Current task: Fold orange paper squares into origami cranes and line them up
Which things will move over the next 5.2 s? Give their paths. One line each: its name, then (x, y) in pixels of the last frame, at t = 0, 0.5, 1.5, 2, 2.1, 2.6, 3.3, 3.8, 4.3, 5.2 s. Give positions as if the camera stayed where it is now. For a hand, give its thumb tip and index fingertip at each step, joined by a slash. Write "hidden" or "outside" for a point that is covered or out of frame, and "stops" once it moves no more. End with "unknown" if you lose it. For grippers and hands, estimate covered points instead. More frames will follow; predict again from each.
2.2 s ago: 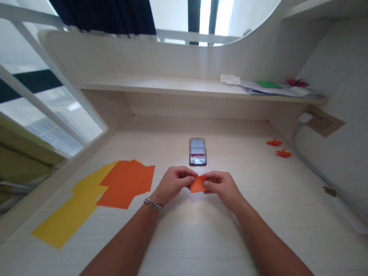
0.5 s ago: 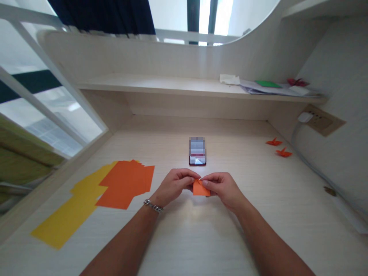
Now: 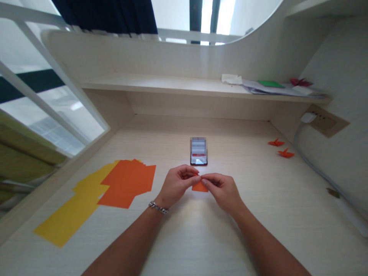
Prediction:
right hand: (204, 182)/(200, 178) (202, 182)/(199, 179) (202, 182)/(200, 180) (201, 181)/(200, 182) (201, 182)/(201, 183) (202, 182)/(201, 184) (202, 182)/(203, 186) stops

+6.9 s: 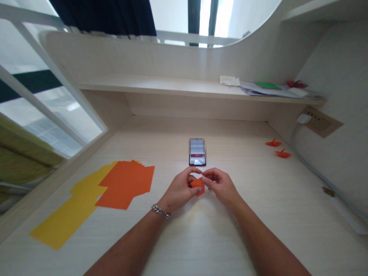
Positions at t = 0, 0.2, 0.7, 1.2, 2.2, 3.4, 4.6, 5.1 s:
folded orange origami paper: (198, 186) (199, 176) (198, 181) (198, 186) (200, 184) (200, 189) (197, 187) (198, 186)
left hand: (203, 188)/(201, 174) (202, 184)/(199, 171) (203, 183)/(201, 183) (201, 183)/(201, 182) (202, 184)/(202, 186) (203, 187)/(204, 188) (201, 181)/(201, 176) (202, 181)/(202, 176)

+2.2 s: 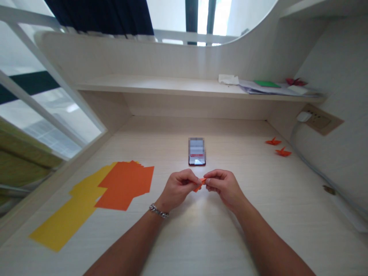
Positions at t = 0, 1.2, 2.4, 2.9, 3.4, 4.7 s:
left hand: (201, 184)/(202, 186) (202, 187)/(204, 188) (201, 181)/(201, 176) (202, 181)/(201, 176) (200, 180)/(201, 173) (203, 186)/(199, 171)

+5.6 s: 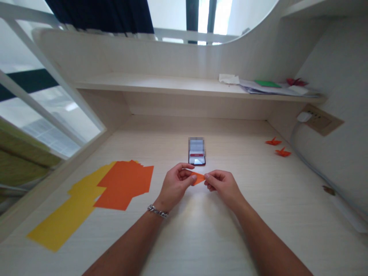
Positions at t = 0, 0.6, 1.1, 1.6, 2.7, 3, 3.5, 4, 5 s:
folded orange origami paper: (198, 179) (197, 181) (198, 180) (197, 180) (197, 184) (197, 181) (197, 183) (192, 177) (202, 191)
left hand: (199, 177)/(195, 169) (202, 180)/(200, 177) (201, 179)/(198, 175) (202, 180)/(198, 174) (200, 179)/(201, 174) (199, 180)/(200, 183) (200, 183)/(201, 186) (193, 175)/(193, 180) (196, 186)/(198, 189)
right hand: (205, 176)/(204, 181) (204, 178)/(204, 184) (206, 178)/(206, 184) (205, 179)/(205, 183) (204, 182)/(205, 187) (204, 182)/(204, 186) (206, 185)/(203, 187) (211, 178)/(208, 179) (212, 184)/(213, 186)

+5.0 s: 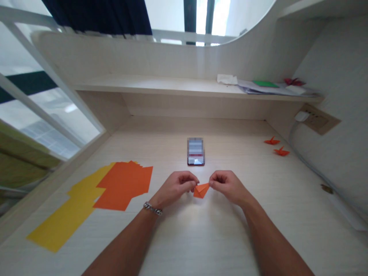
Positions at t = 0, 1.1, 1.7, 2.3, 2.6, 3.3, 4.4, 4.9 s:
folded orange origami paper: (201, 190) (200, 172) (201, 172) (199, 175) (200, 176) (203, 176) (201, 175) (200, 177)
left hand: (195, 185)/(197, 188) (200, 178)/(201, 170) (198, 173)/(201, 170) (199, 173)/(201, 174) (199, 173)/(202, 176) (203, 174)/(203, 178) (201, 173)/(204, 176) (198, 175)/(199, 169)
right hand: (211, 183)/(211, 185) (204, 175)/(203, 172) (202, 177)/(203, 165) (204, 172)/(203, 174) (205, 173)/(204, 174) (208, 173)/(204, 172) (206, 173)/(202, 170) (201, 177)/(200, 182)

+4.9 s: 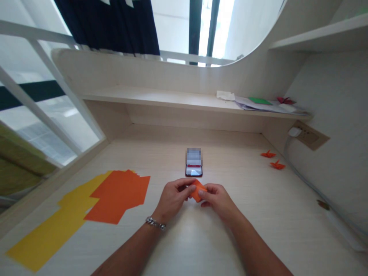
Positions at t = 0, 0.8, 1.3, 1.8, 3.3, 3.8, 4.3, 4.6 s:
folded orange origami paper: (198, 190) (199, 191) (196, 192) (197, 188) (192, 193) stops
left hand: (196, 188)/(197, 181) (199, 199)/(201, 183) (196, 192)/(198, 188) (197, 189)/(194, 186) (197, 190)/(195, 187) stops
right hand: (199, 190)/(197, 194) (204, 181)/(197, 187) (201, 189)/(203, 186) (201, 187)/(200, 186) (197, 194)/(198, 190) (195, 198)/(198, 191) (196, 196)/(197, 189) (198, 193)/(195, 188)

